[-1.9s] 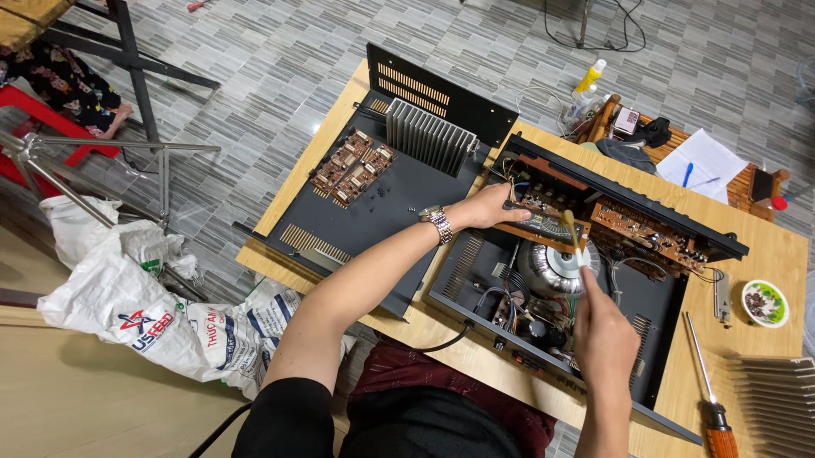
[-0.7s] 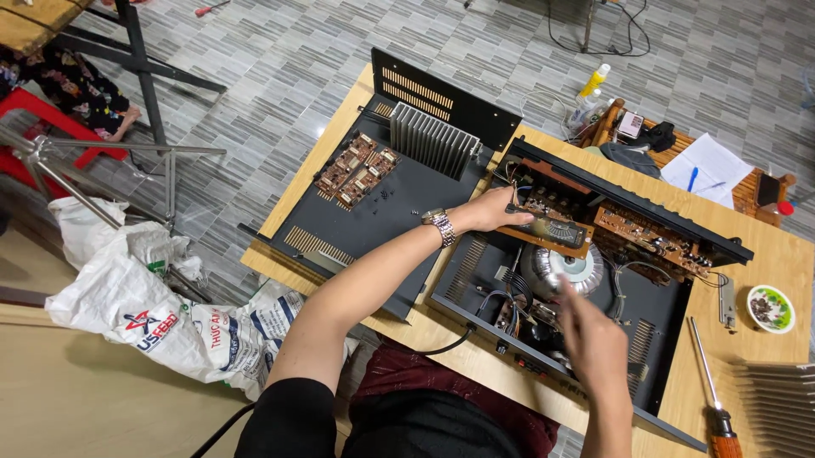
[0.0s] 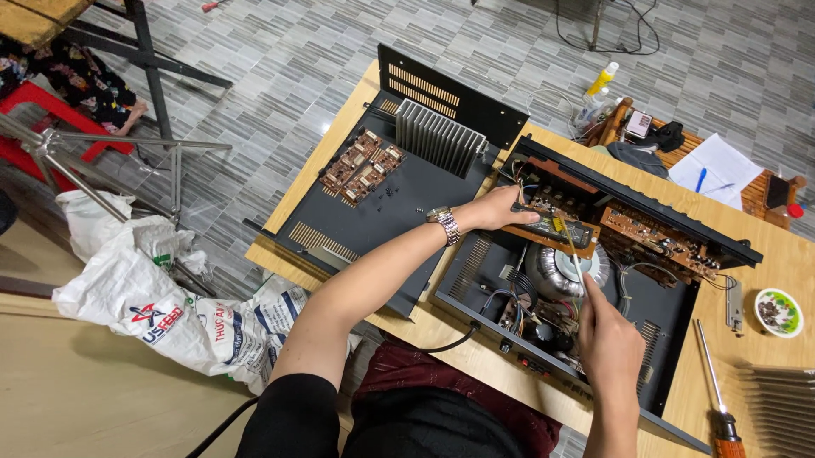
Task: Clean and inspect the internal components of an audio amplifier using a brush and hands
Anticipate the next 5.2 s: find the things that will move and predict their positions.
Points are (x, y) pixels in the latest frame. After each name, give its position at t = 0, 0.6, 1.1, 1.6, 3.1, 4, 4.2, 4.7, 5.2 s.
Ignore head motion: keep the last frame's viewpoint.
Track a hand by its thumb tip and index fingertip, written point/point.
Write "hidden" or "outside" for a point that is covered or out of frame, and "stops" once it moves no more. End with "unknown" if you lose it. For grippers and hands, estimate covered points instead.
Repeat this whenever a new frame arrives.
small brush with white handle: (573, 253) (582, 256) (581, 258) (606, 265) (596, 265) (596, 263) (597, 280) (603, 278) (603, 282)
right hand: (586, 304)/(585, 277) (587, 301)/(591, 277) (588, 302)/(588, 278) (618, 310)/(620, 287) (593, 313)/(602, 287) (597, 311)/(604, 284) (596, 331)/(604, 303) stops

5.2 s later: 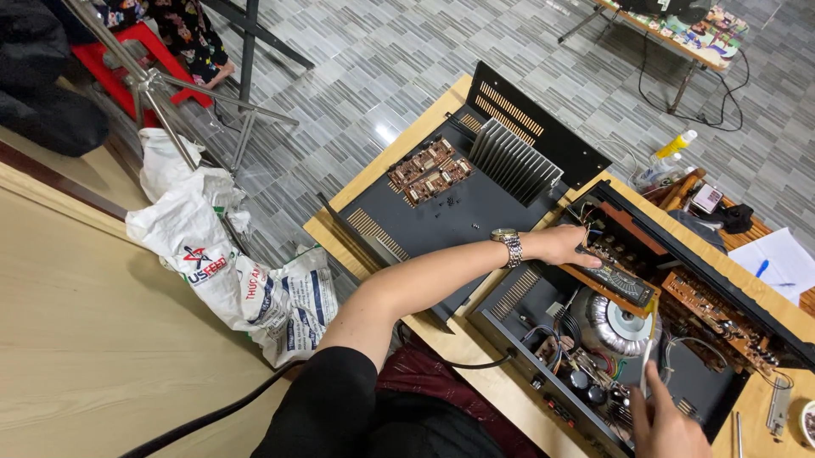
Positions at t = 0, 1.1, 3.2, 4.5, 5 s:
small brush with white handle: (649, 342) (643, 344) (644, 313) (649, 341) (652, 339)
left hand: (602, 266)/(579, 248) (599, 265)/(580, 248) (592, 257)/(563, 251) (599, 266)/(580, 257) (605, 268)/(581, 254)
right hand: (631, 395)/(646, 366) (624, 388)/(642, 362) (629, 358)/(642, 328) (624, 395)/(645, 365) (633, 383)/(652, 359)

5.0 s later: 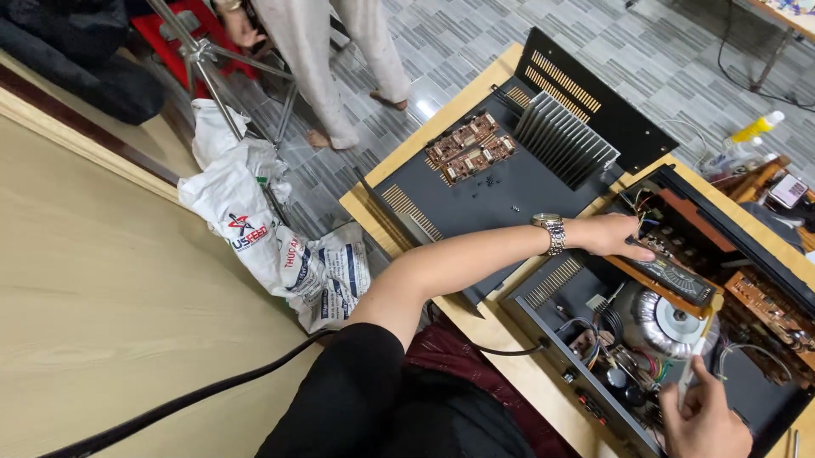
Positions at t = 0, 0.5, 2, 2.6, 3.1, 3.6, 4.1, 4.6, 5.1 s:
right hand: (672, 386)/(696, 362) (672, 381)/(697, 359) (679, 379)/(696, 358) (670, 377)/(694, 359) (663, 374)/(693, 345) (666, 381)/(693, 354) (665, 390)/(690, 365) (667, 376)/(699, 349) (677, 373)/(701, 352)

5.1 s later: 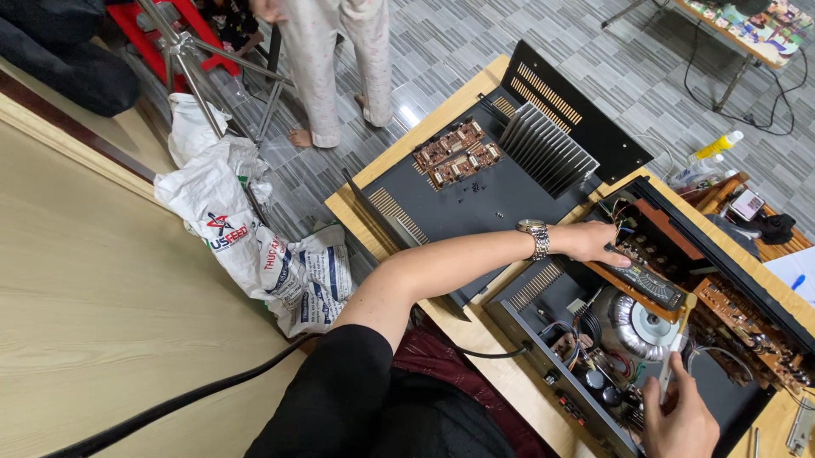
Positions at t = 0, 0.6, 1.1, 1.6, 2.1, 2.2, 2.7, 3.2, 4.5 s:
small brush with white handle: (675, 343) (672, 353) (669, 351) (676, 351) (679, 344) (683, 339) (696, 331) (665, 304) (712, 289)
narrow circuit board with dark display: (643, 282) (630, 285) (626, 278) (627, 279) stops
right hand: (653, 377)/(674, 356) (645, 400)/(659, 374) (643, 403)/(654, 376) (655, 399)/(657, 378) (661, 393)/(661, 374) (660, 377)/(666, 358) (681, 377)/(691, 350) (664, 351)/(663, 331) (789, 313)/(746, 303)

